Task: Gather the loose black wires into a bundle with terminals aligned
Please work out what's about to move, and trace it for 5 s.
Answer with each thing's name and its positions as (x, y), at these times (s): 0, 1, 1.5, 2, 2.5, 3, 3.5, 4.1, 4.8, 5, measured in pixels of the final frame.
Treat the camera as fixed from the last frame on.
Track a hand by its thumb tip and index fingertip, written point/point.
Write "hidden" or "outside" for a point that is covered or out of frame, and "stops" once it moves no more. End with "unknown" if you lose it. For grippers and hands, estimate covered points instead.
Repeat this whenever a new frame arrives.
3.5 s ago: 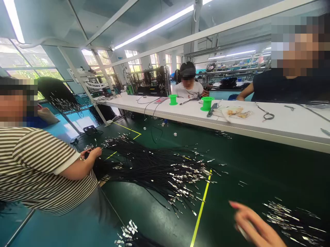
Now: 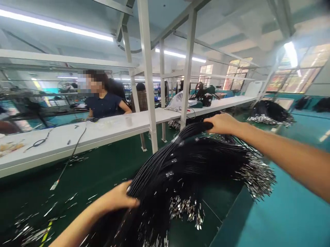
thick bundle of black wires: (162, 152) (243, 113) stops
small bunch of black wires with metal terminals: hidden hidden (214, 135) (214, 135) (220, 138) (222, 141) (237, 144) (253, 145) (261, 149) (263, 149)

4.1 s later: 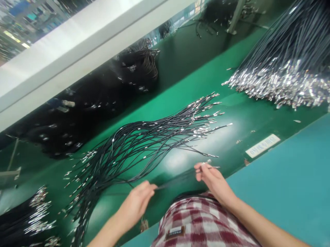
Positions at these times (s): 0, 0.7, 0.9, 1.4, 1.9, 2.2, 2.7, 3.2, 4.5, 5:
small bunch of black wires with metal terminals: (162, 185) (175, 191) (177, 194) (183, 180) (181, 185) (180, 175) (178, 174) (176, 179) (179, 189) (181, 185)
left hand: (154, 191)/(161, 188) (181, 169)/(179, 174) (179, 178)/(179, 183) (190, 173)/(188, 179) (178, 199)/(181, 202) (178, 184)/(178, 190) (174, 185)/(174, 191) (171, 191)/(171, 198) (174, 191)/(173, 194) (178, 190)/(176, 193)
right hand: (200, 165)/(194, 168) (202, 161)/(200, 168) (192, 167)/(191, 170) (211, 154)/(211, 156) (212, 152)/(205, 153) (220, 162)/(216, 152) (220, 157)/(214, 151) (223, 156)/(212, 151) (203, 158)/(207, 160) (214, 158)/(208, 162)

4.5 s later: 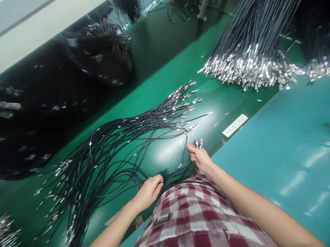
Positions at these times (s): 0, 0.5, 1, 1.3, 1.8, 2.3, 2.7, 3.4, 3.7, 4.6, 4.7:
small bunch of black wires with metal terminals: (170, 180) (173, 177) (183, 179) (175, 186) (181, 178) (178, 189) (181, 186) (162, 188) (167, 178) (185, 175) (188, 176)
left hand: (162, 183)/(162, 186) (166, 181)/(164, 184) (195, 153)/(196, 158) (167, 142)/(164, 142) (178, 181)/(180, 189) (169, 202)/(174, 202) (172, 199)/(173, 208) (145, 200)/(141, 188) (172, 144)/(172, 142) (189, 161)/(190, 168) (191, 163)/(191, 168)
right hand: (186, 146)/(190, 147) (194, 143)/(190, 149) (194, 147)/(187, 145) (199, 146)/(198, 151) (192, 145)/(188, 146) (201, 148)/(200, 154) (207, 155)/(201, 159) (200, 147)/(204, 164) (199, 145)/(204, 160) (193, 152)/(187, 149) (196, 152)/(191, 153)

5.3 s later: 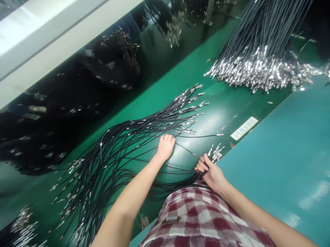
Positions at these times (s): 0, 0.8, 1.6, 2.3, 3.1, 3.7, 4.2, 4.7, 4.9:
small bunch of black wires with metal terminals: (175, 185) (178, 182) (182, 182) (180, 181) (177, 181) (183, 179) (192, 176) (178, 180) (173, 181)
left hand: (175, 143)/(176, 144) (173, 144)/(174, 144) (182, 167)/(181, 169) (186, 156)/(183, 154) (184, 132)/(184, 137) (184, 161)/(186, 161) (195, 159)/(194, 160) (205, 158)/(207, 157) (210, 158)/(206, 158)
right hand: (204, 153)/(203, 163) (204, 155)/(205, 165) (199, 157)/(195, 162) (205, 160)/(200, 164) (200, 156)/(196, 158) (203, 156)/(200, 159) (202, 157)/(199, 160) (197, 163)/(200, 166) (196, 165)/(198, 164)

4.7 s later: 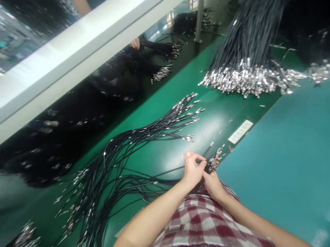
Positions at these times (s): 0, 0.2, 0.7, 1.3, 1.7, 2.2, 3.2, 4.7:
small bunch of black wires with metal terminals: (178, 185) (173, 186) (167, 187) (172, 184) (177, 185) (182, 185) (183, 183) (186, 185)
left hand: (203, 162)/(205, 161) (207, 161)/(205, 162) (156, 176)/(154, 194) (150, 139)/(150, 134) (164, 174)/(165, 175) (175, 167)/(176, 169) (174, 172)/(179, 170) (200, 157)/(197, 159)
right hand: (195, 167)/(199, 170) (195, 170)/(197, 169) (188, 153)/(190, 158) (196, 151)/(202, 163) (198, 154)/(200, 161) (200, 156)/(198, 158) (201, 159)/(200, 157) (197, 155)/(194, 160)

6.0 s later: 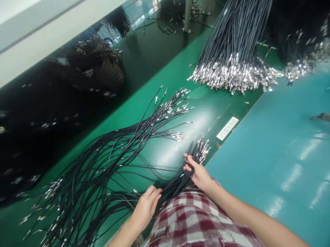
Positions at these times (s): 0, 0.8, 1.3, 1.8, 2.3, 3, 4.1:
left hand: (159, 194)/(164, 190) (149, 144)/(148, 141) (156, 197)/(161, 197) (165, 178)/(157, 178) (138, 147)/(137, 150) (177, 163)/(177, 160) (170, 187)/(165, 195)

